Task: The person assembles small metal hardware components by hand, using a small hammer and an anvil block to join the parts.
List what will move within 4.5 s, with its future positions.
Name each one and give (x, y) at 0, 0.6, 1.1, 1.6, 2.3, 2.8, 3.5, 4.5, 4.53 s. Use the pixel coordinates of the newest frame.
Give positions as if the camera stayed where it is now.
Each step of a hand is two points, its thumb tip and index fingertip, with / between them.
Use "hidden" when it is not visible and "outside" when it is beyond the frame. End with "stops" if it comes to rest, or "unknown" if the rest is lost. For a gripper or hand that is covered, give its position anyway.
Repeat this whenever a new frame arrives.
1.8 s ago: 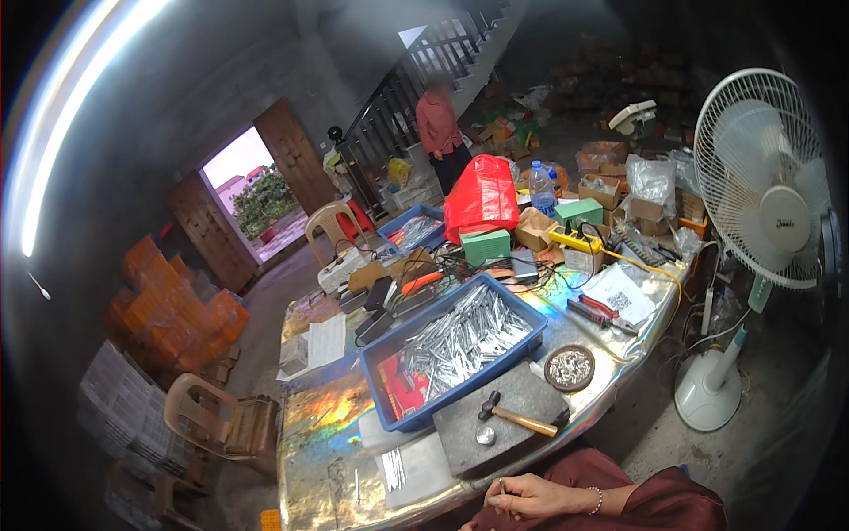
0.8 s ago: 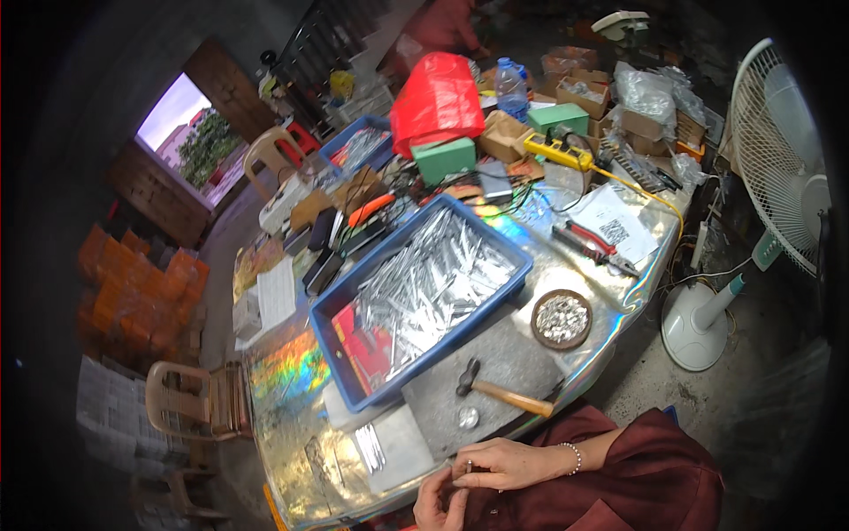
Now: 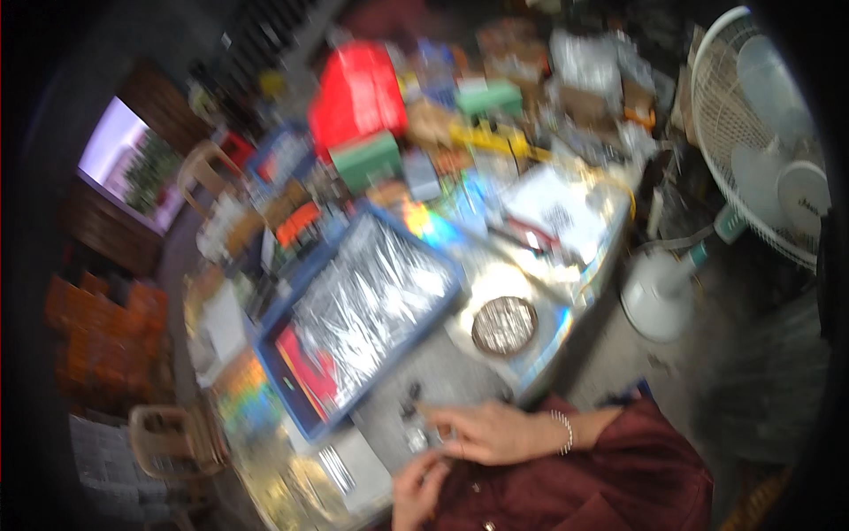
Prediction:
slim silver metal leg piece: (421, 450) (376, 452) (382, 454) (387, 453) (415, 457) (389, 470) (393, 473) (420, 467) (425, 467)
slim silver metal leg piece: (314, 484) (314, 484) (314, 484) (314, 484) (314, 484) (314, 484) hidden (410, 480) (412, 479)
left hand: (444, 466)/(440, 455) (398, 462)/(391, 454) (402, 463)/(397, 455) (402, 460)/(396, 451) (425, 463)/(415, 456) (381, 475)/(366, 464) (323, 475)/(311, 468) (396, 478)/(397, 460) (398, 478)/(400, 461)
right hand: (452, 448)/(438, 422) (507, 360)/(507, 347) (492, 388)/(491, 377) (472, 425)/(467, 414) (411, 466)/(402, 455) (391, 478)/(387, 472) (393, 481)/(390, 473) (414, 458)/(410, 455) (417, 457)/(413, 453)

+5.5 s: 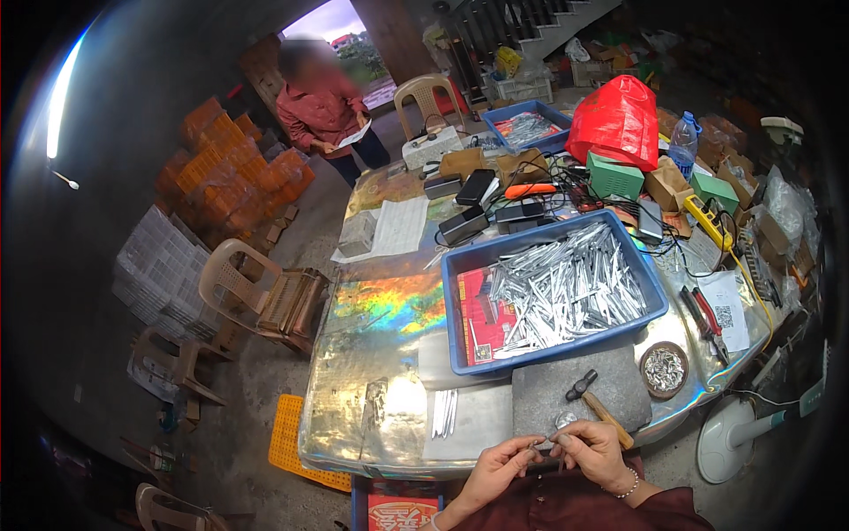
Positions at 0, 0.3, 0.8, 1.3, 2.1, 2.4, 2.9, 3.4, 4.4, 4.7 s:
slim silver metal leg piece: (548, 439) (550, 443) (552, 449) (555, 455) (550, 455) (545, 455) (550, 451) (551, 457) stops
left hand: (530, 453)/(541, 439) (530, 454)/(542, 437) (522, 451)/(535, 439) (522, 449)/(532, 435) (529, 457)/(535, 445) (531, 459)/(538, 448) (529, 460)/(540, 448) (526, 454)/(536, 441) (517, 450)/(524, 436) (522, 454)/(528, 444)
right hand: (564, 438)/(555, 439) (562, 441)/(555, 443) (557, 439)/(549, 439) (559, 439)/(550, 437) (554, 442)/(547, 441) (551, 446)/(543, 445) (556, 446)/(548, 443) (556, 448)/(547, 444) (553, 454)/(546, 448) (555, 459)/(549, 452)

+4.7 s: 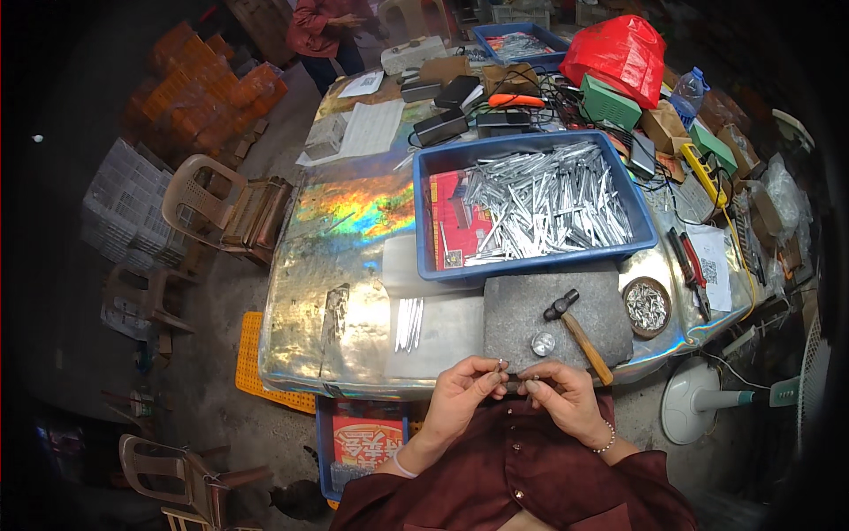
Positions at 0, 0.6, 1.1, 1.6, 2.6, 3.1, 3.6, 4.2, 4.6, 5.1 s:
slim silver metal leg piece: (527, 385) (538, 397) (530, 398) (522, 388) (529, 376) stops
slim silver metal leg piece: (500, 373) (490, 374) (490, 376) (506, 373) (522, 380) stops
left hand: (494, 375)/(501, 364) (485, 359)/(495, 354) (487, 360)/(490, 355) (506, 379)/(508, 369) (519, 386)/(516, 379) (523, 386)/(523, 379) stops
right hand: (531, 385)/(523, 375) (551, 373)/(538, 373) (538, 371)/(526, 365) (531, 374)/(528, 364) (530, 377)/(527, 368) (532, 377)/(527, 368) (531, 378)/(527, 371) (525, 381)/(524, 368) stops

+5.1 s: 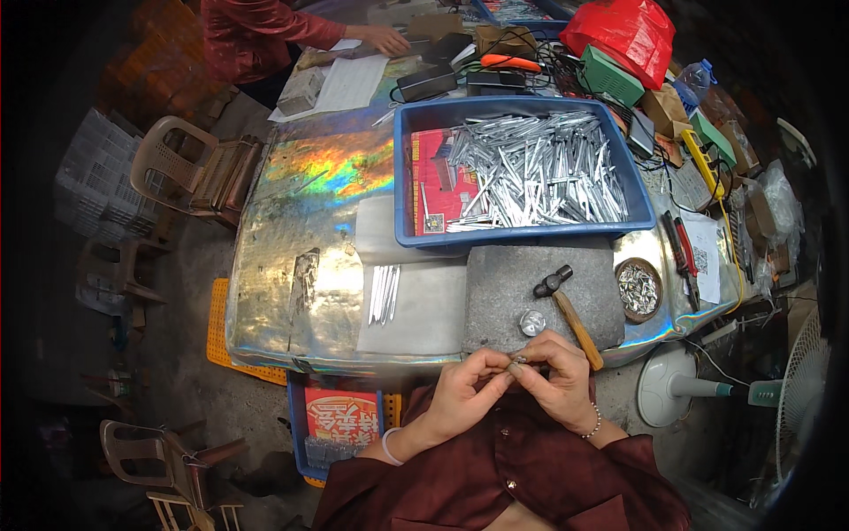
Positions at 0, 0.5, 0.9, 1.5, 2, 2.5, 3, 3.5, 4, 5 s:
slim silver metal leg piece: (517, 361) (516, 360) (516, 358) (518, 362) (520, 368) (522, 370) (511, 382) (511, 370) (514, 351) (483, 360)
slim silver metal leg piece: (509, 365) (509, 364) (509, 363) (510, 366) (513, 372) (514, 373) (507, 381) (507, 370) (510, 351) (480, 360)
left hand: (508, 377)/(511, 366) (506, 377)/(509, 366) (505, 375)/(507, 365) (507, 375)/(506, 367) (511, 383)/(511, 374) (512, 387)/(515, 378) (513, 378)/(512, 374) (514, 351)/(517, 349) (513, 331)/(515, 330) (487, 344)/(487, 342)
right hand: (515, 369)/(518, 357) (514, 369)/(518, 358) (513, 366)/(516, 355) (513, 368)/(517, 358) (515, 376)/(518, 365) (518, 376)/(522, 365) (517, 365)/(519, 361) (511, 324)/(517, 332) (505, 306)/(512, 314) (479, 325)/(489, 328)

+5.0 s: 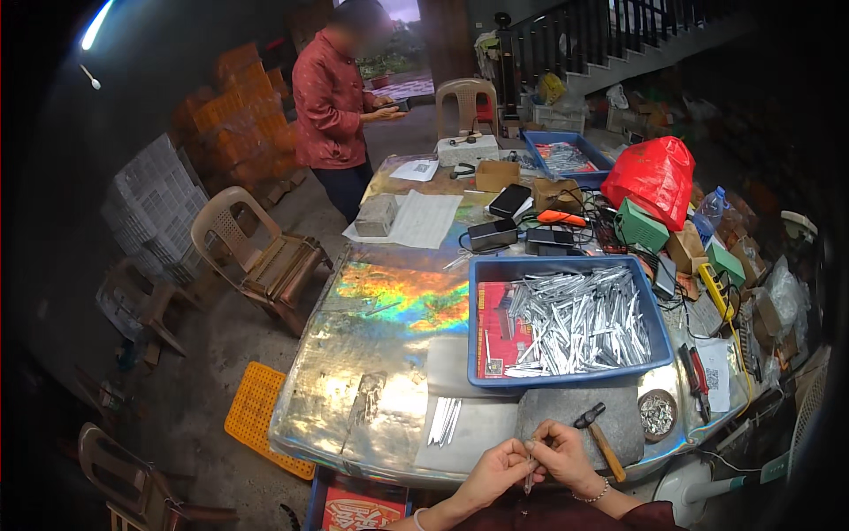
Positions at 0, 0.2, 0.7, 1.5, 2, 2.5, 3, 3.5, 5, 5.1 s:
slim silver metal leg piece: (529, 471) (525, 466) (540, 472) (537, 492) (540, 480) (542, 476) stops
slim silver metal leg piece: (527, 471) (522, 466) (538, 472) (535, 492) (538, 480) (540, 476) stops
left hand: (533, 459)/(533, 458) (527, 456)/(528, 453) (540, 463)/(542, 457) (542, 481)/(539, 479) (543, 468)/(542, 465) (541, 466)/(542, 462) (542, 462)/(543, 458) (542, 462)/(542, 459) stops
right hand: (529, 444)/(536, 446) (522, 440)/(528, 442) (538, 448)/(542, 448) (538, 472)/(545, 469) (539, 458)/(546, 457) (540, 451)/(547, 451) stops

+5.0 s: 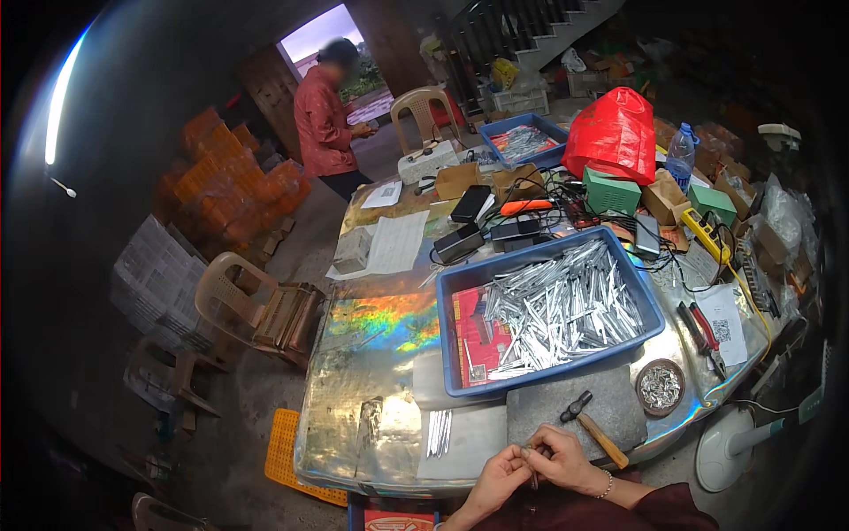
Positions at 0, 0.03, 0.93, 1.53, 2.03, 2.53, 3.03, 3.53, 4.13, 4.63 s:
slim silver metal leg piece: (535, 470) (535, 470) (529, 468) (528, 462) (531, 476) (533, 475) (532, 474) (534, 479) (545, 471) (543, 487)
slim silver metal leg piece: (532, 470) (532, 470) (526, 468) (525, 462) (528, 476) (530, 475) (530, 474) (531, 478) (542, 471) (540, 488)
left hand: (532, 463)/(532, 460) (532, 463)/(532, 460) (530, 463)/(527, 458) (532, 463)/(527, 460) (536, 469)/(533, 468) (534, 471)/(534, 466) (533, 468)/(534, 463) (534, 471)/(535, 468) (549, 474)/(546, 473) (547, 477)/(546, 478)
right hand: (525, 453)/(533, 450) (525, 453)/(534, 451) (524, 453)/(531, 450) (527, 454)/(532, 449) (533, 459)/(540, 456) (531, 458)/(537, 458) (529, 455)/(536, 455) (531, 458)/(538, 458) (544, 464)/(551, 461) (545, 459)/(551, 460)

